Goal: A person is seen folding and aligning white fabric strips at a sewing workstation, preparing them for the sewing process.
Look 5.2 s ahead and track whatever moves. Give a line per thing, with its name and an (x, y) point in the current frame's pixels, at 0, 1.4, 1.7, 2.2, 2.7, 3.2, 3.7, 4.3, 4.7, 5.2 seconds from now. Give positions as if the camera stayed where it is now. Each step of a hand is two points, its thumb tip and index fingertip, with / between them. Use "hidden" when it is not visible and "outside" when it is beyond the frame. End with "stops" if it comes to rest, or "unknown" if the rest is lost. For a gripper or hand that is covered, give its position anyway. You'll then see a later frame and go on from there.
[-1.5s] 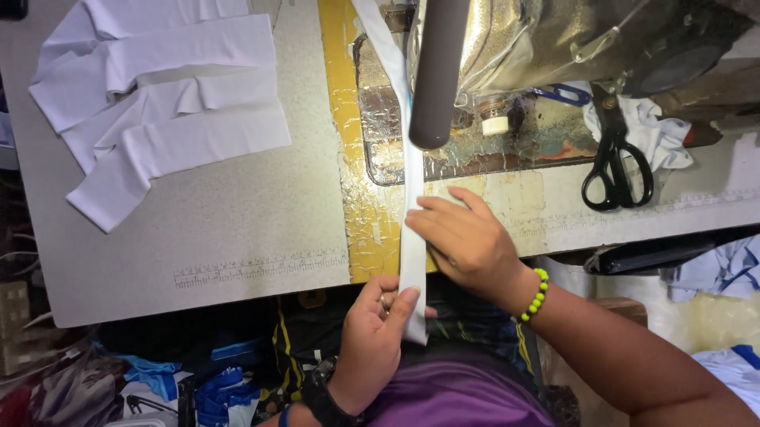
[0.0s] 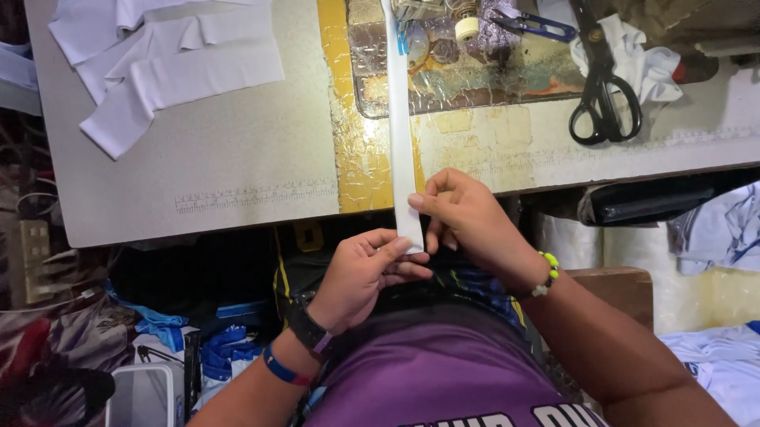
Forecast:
white fabric strip: (401, 136) (401, 130) (400, 135) (401, 126) (401, 105) (399, 85) outside outside outside outside
left hand: (408, 239)/(417, 242) (401, 168)/(385, 133) (418, 180)/(391, 127) (411, 174)/(391, 133) (393, 156)/(399, 134) (378, 149)/(398, 132) (383, 92)/(394, 85) (377, 69)/(393, 63) (171, 16)/outside outside
right hand: (411, 200)/(426, 200) (411, 258)/(407, 259) (419, 275)/(407, 266) (416, 228)/(404, 226) (400, 166)/(396, 159) (401, 138)/(402, 126) (407, 98)/(406, 72) (669, 86)/(729, 35) (292, 244)/(286, 202) (228, 300)/(203, 274)

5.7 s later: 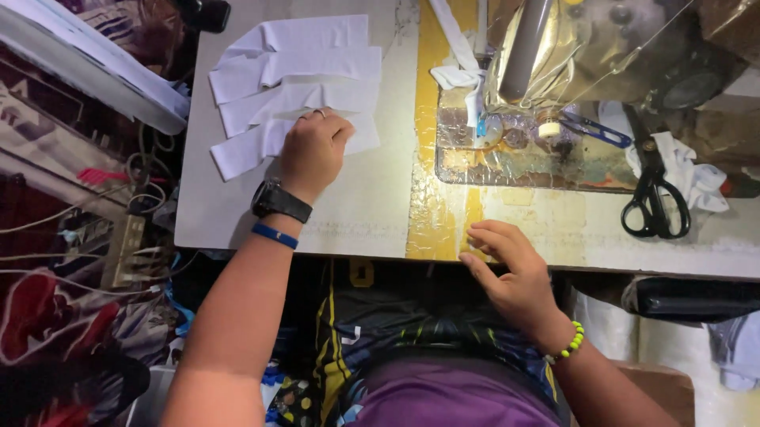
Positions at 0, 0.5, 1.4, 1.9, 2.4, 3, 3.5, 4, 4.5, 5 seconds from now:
white fabric strip: (283, 139) (290, 134) (329, 139) (289, 136) (330, 80) (440, 286) (495, 242) (474, 227) (472, 204) (471, 218)
left hand: (352, 130)/(346, 134) (353, 133)/(354, 143) (322, 114)/(316, 121) (350, 138)/(348, 144) (232, 77)/(229, 44) (479, 261)/(509, 195) (513, 212)/(507, 192) (483, 174)/(481, 166) (474, 144)/(469, 140) (465, 142)/(467, 145)
right hand: (464, 256)/(471, 231) (490, 257)/(497, 234) (534, 226)/(538, 214) (539, 228)/(541, 216) (448, 269)/(448, 243) (439, 355)/(434, 334) (465, 262)/(465, 253) (469, 264)/(464, 259) (483, 241)/(466, 230) (481, 227)/(470, 215)

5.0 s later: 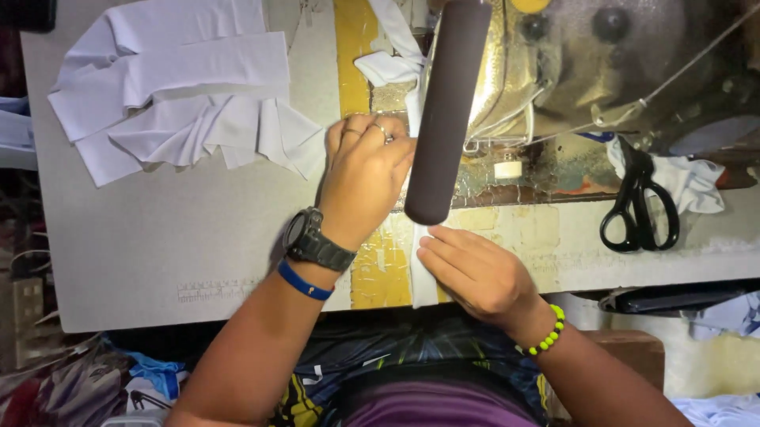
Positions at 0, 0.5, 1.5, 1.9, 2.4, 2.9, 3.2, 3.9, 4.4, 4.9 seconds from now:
white fabric strip: (420, 255) (424, 241) (415, 262) (416, 276) (420, 272) (421, 238) (415, 243) (419, 244) (420, 236) (413, 246)
left hand: (408, 148)/(412, 152) (412, 148)/(412, 150) (424, 360)/(399, 368) (420, 352)/(417, 357) (424, 380)/(420, 386) (419, 347)/(424, 343) (414, 331)/(420, 320) (418, 333)/(426, 338) (413, 338)/(416, 321) (409, 316)/(409, 310)
right hand: (430, 272)/(418, 254) (464, 246)/(448, 236) (412, 382)/(430, 376) (435, 393)/(432, 388) (432, 379)/(414, 350) (425, 296)/(414, 287) (423, 240)/(413, 240) (443, 285)/(436, 268) (428, 327)/(414, 302) (432, 221)/(414, 222)

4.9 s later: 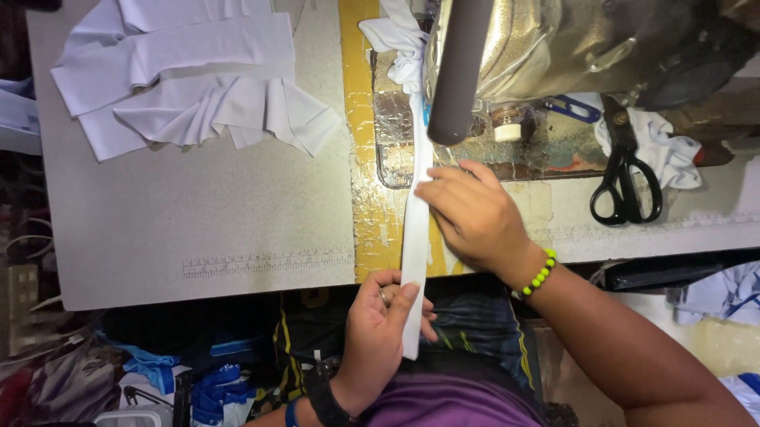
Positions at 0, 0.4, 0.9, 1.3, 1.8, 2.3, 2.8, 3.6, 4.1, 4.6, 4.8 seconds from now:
white fabric strip: (417, 219) (418, 203) (428, 217) (435, 214) (427, 199) (425, 183) (425, 145) (393, 54) (406, 76) stops
white fabric strip: (228, 111) (228, 111) (228, 111) (228, 111) (228, 111) (228, 111) (228, 111) (228, 111) (206, 112) outside outside
left hand: (413, 287)/(412, 283) (413, 257)/(419, 264) (425, 291)/(432, 300) (423, 290)/(418, 285) (427, 234)/(416, 188) (419, 224)/(421, 195) (405, 187)/(418, 165) (403, 139)/(418, 125) (318, 129)/(324, 125) outside (395, 384)/(402, 361)
right hand: (435, 194)/(418, 195) (435, 150)/(421, 143) (453, 304)/(450, 302) (444, 330)/(432, 327) (439, 335)/(421, 319) (422, 254)/(418, 244) (422, 176)/(416, 170) (701, 141)/(735, 128) (701, 169)/(753, 152) (402, 400)/(406, 381) outside/(370, 323)

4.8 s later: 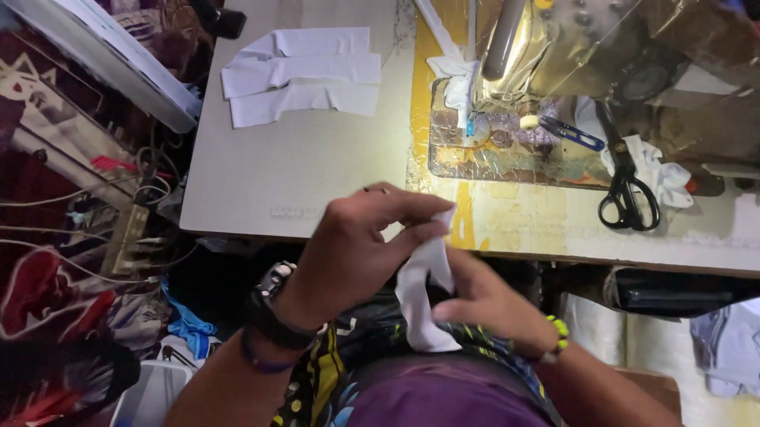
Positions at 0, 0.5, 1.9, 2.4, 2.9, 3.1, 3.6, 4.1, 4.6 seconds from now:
white fabric strip: (422, 275) (468, 213) (460, 214) (450, 203) (467, 181) (466, 178) (468, 184) (462, 196) (465, 206)
left hand: (442, 229)/(450, 208) (437, 187)/(440, 166) (453, 175)/(454, 167) (441, 152)/(440, 149) (459, 141)/(453, 140) (458, 140)/(449, 146) (457, 138)/(457, 142) (459, 143)/(458, 132) (467, 180)/(460, 170)
right hand: (435, 312)/(413, 252) (491, 235)/(482, 224) (442, 240)/(447, 241) (448, 253)/(470, 252) (473, 225)/(461, 214) (469, 221)/(454, 212) (464, 219)/(453, 206) (685, 192)/(721, 162) (428, 297)/(440, 304)

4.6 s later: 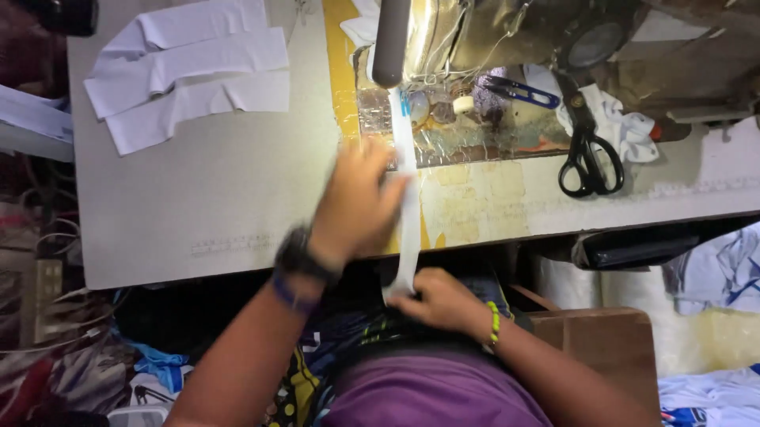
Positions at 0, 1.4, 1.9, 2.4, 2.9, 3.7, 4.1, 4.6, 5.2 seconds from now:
white fabric strip: (408, 208) (401, 199) (399, 207) (402, 210) (399, 205) (396, 195) (396, 181) stops
left hand: (404, 179)/(396, 168) (406, 291)/(409, 279) (394, 271)/(405, 279) (411, 299)/(410, 307) (407, 300)/(409, 303) (403, 270)/(409, 272) (403, 261)/(412, 273) (410, 259)/(413, 278) (403, 205)/(390, 174)
right hand: (390, 302)/(405, 304) (401, 229)/(395, 224) (402, 167)/(389, 167) (426, 236)/(410, 222) (410, 273)/(398, 258) (404, 158)/(391, 158) (416, 187)/(408, 178) (432, 275)/(420, 278) (414, 296)/(403, 288)

